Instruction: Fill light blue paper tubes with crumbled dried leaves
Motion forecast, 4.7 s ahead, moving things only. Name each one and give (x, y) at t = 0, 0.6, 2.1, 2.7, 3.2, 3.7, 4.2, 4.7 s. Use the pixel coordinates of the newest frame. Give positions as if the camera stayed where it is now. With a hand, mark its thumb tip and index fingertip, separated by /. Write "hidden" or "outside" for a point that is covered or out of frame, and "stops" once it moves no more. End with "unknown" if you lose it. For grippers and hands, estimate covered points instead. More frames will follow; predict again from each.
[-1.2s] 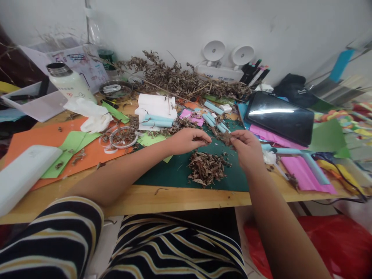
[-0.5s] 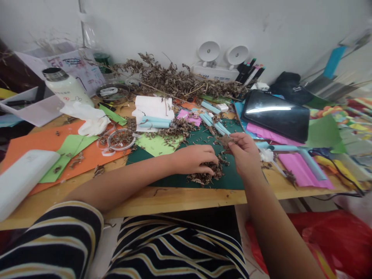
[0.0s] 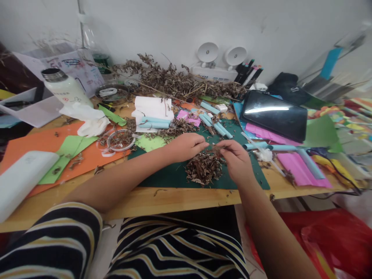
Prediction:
dried leaf sprig: hidden hidden hidden hidden hidden hidden (188, 124) (209, 146)
left hand: (208, 146)/(199, 151) (202, 129)/(192, 138) (180, 130)/(176, 130) (181, 130)/(174, 128) (202, 136)/(195, 139) (173, 129)/(175, 112) (185, 125)/(186, 122) (203, 146)/(203, 147)
right hand: (223, 150)/(218, 147) (214, 151)/(216, 157) (232, 185)/(232, 175) (232, 184)/(232, 175) (239, 174)/(241, 163) (250, 174)/(251, 166) (252, 176)/(253, 168) (216, 159)/(224, 138)

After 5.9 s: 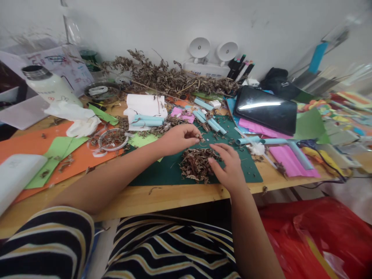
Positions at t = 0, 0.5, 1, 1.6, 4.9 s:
dried leaf sprig: (201, 139) (205, 147) (200, 140) (211, 156) hidden
left hand: (199, 141)/(200, 141) (208, 154)/(207, 145) (201, 144)/(198, 145) (212, 161)/(200, 163) unknown
right hand: (210, 159)/(210, 146) (208, 152)/(205, 154) (233, 154)/(228, 158) (212, 161)/(208, 162) (212, 129)/(211, 128)

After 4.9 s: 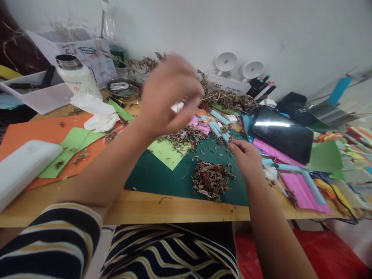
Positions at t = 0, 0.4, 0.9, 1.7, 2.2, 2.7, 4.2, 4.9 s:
dried leaf sprig: (227, 143) (229, 168) (238, 183) hidden hidden hidden hidden hidden
long brown dried leaf: hidden hidden hidden hidden hidden (241, 175) (216, 168) (216, 168)
right hand: (230, 146)/(228, 144) (230, 173)/(231, 172) (237, 187)/(243, 189) (252, 191)/(248, 183) (254, 189)/(248, 182) (249, 185)/(235, 170) (253, 182)/(245, 170) (253, 189)/(249, 181)

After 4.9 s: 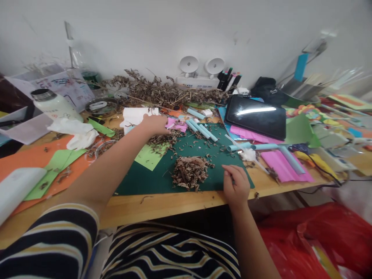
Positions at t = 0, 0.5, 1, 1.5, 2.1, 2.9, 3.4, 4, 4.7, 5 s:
pile of crumbled dried leaves: (190, 172) (190, 172) (190, 172) (190, 172) (190, 172) (190, 172) (190, 172) (183, 174) stops
dried leaf sprig: hidden hidden hidden (176, 127) (190, 140) (190, 139) (190, 143) (192, 145) (199, 158) (202, 159)
left hand: (170, 132)/(166, 125) (168, 127)/(170, 125) (166, 129)/(173, 127) (169, 132)/(173, 130) (188, 142)/(186, 143) (188, 139)/(183, 144) (190, 144)/(184, 146) (192, 147)/(185, 149) (199, 161)/(192, 162) (198, 161)/(192, 161)
right hand: (227, 173)/(222, 167) (228, 173)/(223, 167) (228, 173)/(223, 167) (227, 173)/(223, 168) (198, 150)/(200, 136) (206, 159)/(206, 158) (200, 162)/(201, 158) (192, 170)/(190, 170) (201, 161)/(199, 160) (197, 163)/(198, 154)

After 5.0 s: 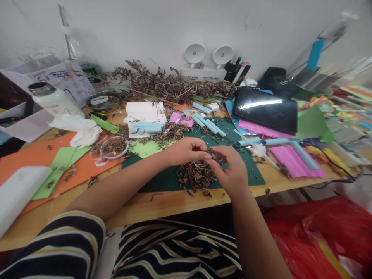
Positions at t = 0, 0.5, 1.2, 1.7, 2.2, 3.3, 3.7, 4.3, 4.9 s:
dried leaf sprig: (214, 156) (206, 149) (209, 156) (209, 157) (211, 161) hidden hidden hidden hidden
dried leaf sprig: hidden hidden hidden hidden hidden hidden hidden (182, 130) (195, 135)
left hand: (211, 158)/(203, 158) (206, 148)/(199, 152) (207, 157)/(202, 161) (209, 155)/(198, 162) (210, 167)/(200, 168) (182, 127)/(180, 122) (170, 125)/(170, 126) (179, 128)/(182, 127) (189, 132)/(196, 130)
right hand: (209, 160)/(210, 151) (214, 157)/(212, 157) (211, 160)/(208, 159) (211, 160)/(215, 170) (211, 168)/(209, 166) (230, 165)/(226, 170) (232, 165)/(226, 168) (234, 156)/(234, 150) (197, 145)/(200, 130)

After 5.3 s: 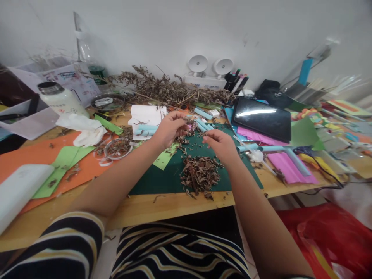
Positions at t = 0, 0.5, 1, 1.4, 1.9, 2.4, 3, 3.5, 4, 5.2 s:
dried leaf sprig: (192, 126) (192, 127) (209, 142) (207, 140) (212, 145) (208, 144) (212, 148) hidden hidden hidden
left hand: (186, 121)/(184, 119) (189, 125)/(184, 125) (206, 139)/(200, 138) (203, 140)/(198, 137) (208, 143)/(204, 143) (204, 144)/(204, 145) (208, 150)/(209, 152) (200, 187)/(212, 156) (203, 202)/(206, 167) (211, 198)/(206, 183)
right hand: (205, 138)/(204, 139) (209, 154)/(208, 152) (205, 150)/(208, 134) (215, 157)/(213, 157) (221, 152)/(219, 152) (217, 160)/(217, 148) (219, 158)/(217, 159) (202, 187)/(213, 157) (195, 187)/(202, 162) (255, 185)/(252, 178)

